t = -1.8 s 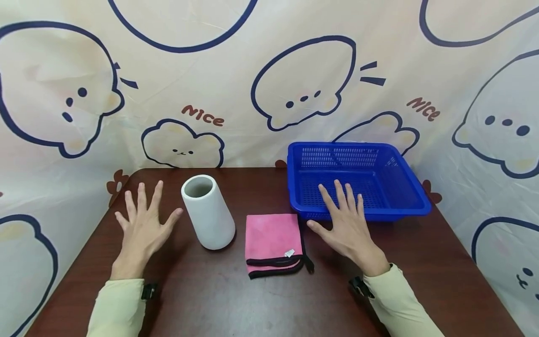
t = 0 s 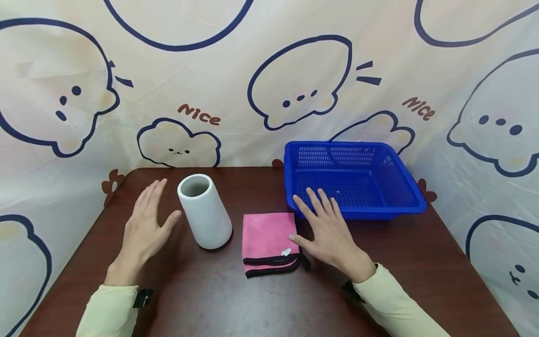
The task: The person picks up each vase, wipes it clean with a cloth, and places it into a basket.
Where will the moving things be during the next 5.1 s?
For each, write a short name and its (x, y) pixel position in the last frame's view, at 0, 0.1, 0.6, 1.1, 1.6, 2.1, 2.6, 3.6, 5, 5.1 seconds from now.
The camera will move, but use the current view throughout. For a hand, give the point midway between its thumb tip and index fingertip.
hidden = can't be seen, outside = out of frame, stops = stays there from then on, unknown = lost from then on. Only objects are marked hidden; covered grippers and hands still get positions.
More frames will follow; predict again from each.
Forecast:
pink cloth with black trim: (270, 242) (270, 242) (270, 242) (270, 242) (270, 242) (270, 242) (269, 244) (269, 243) (264, 233) (264, 233)
left hand: (169, 194) (170, 195) (177, 195) (185, 198) (188, 199) (192, 200) stops

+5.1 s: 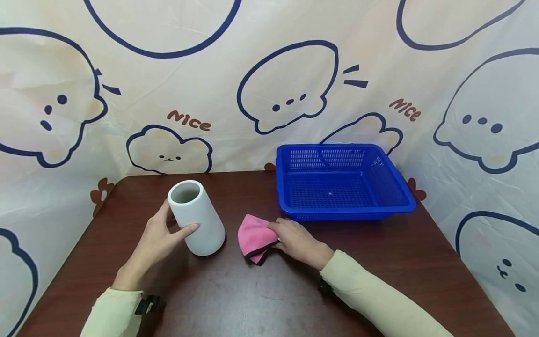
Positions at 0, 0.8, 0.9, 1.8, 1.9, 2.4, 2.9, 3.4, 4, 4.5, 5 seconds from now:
pink cloth with black trim: (258, 238) (255, 236) (254, 236) (246, 227) (244, 226) (238, 219) (232, 215) (228, 210) (222, 210) (221, 210) (218, 211)
right hand: (263, 238) (262, 238) (262, 238) (254, 231) (253, 231) (249, 224) (242, 221) (237, 216) (234, 214) (233, 215) (229, 217)

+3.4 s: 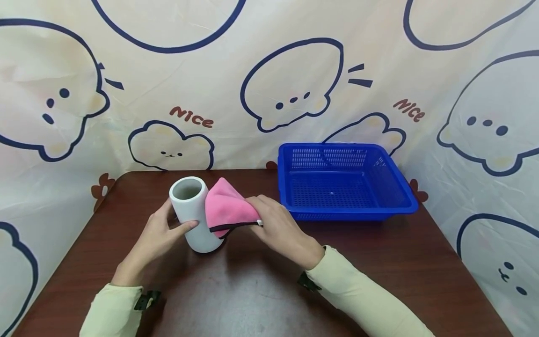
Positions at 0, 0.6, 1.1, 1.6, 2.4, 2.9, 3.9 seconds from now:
pink cloth with black trim: (229, 208) (224, 207) (222, 207) (219, 208) (219, 210) (219, 211) (220, 216)
right hand: (239, 214) (235, 212) (234, 212) (231, 215) (228, 217) (227, 219) (227, 226)

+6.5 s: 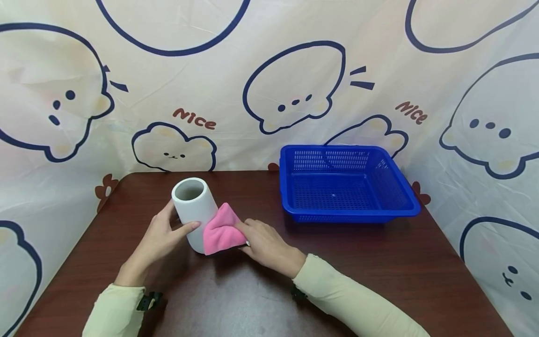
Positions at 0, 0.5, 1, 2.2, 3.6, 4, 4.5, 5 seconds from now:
pink cloth with black trim: (224, 230) (224, 233) (224, 235) (225, 239) (228, 249) stops
right hand: (232, 240) (232, 242) (232, 244) (233, 247) (239, 250) stops

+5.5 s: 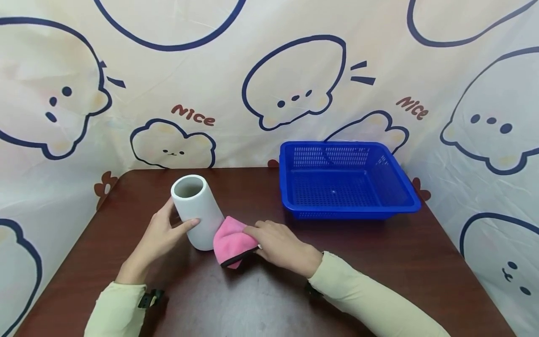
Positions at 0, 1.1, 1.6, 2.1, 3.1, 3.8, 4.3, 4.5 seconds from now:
pink cloth with black trim: (234, 242) (234, 223) (234, 216) (232, 208) (223, 199) (222, 199) (221, 202) (221, 204)
right hand: (244, 242) (243, 225) (243, 218) (242, 211) (235, 204) (233, 205) stops

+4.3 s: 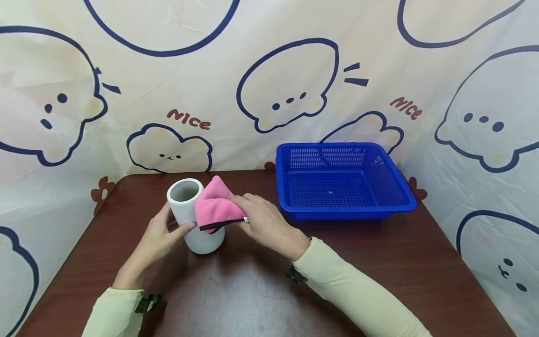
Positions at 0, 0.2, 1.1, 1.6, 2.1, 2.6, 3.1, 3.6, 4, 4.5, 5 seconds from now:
pink cloth with black trim: (217, 205) (218, 207) (218, 212) (219, 215) (219, 218) (219, 222) (219, 225) (220, 229) (221, 232) (221, 236) (222, 241)
right hand: (228, 211) (227, 212) (227, 218) (225, 221) (226, 224) (226, 229) (226, 231) (228, 236) (228, 239) stops

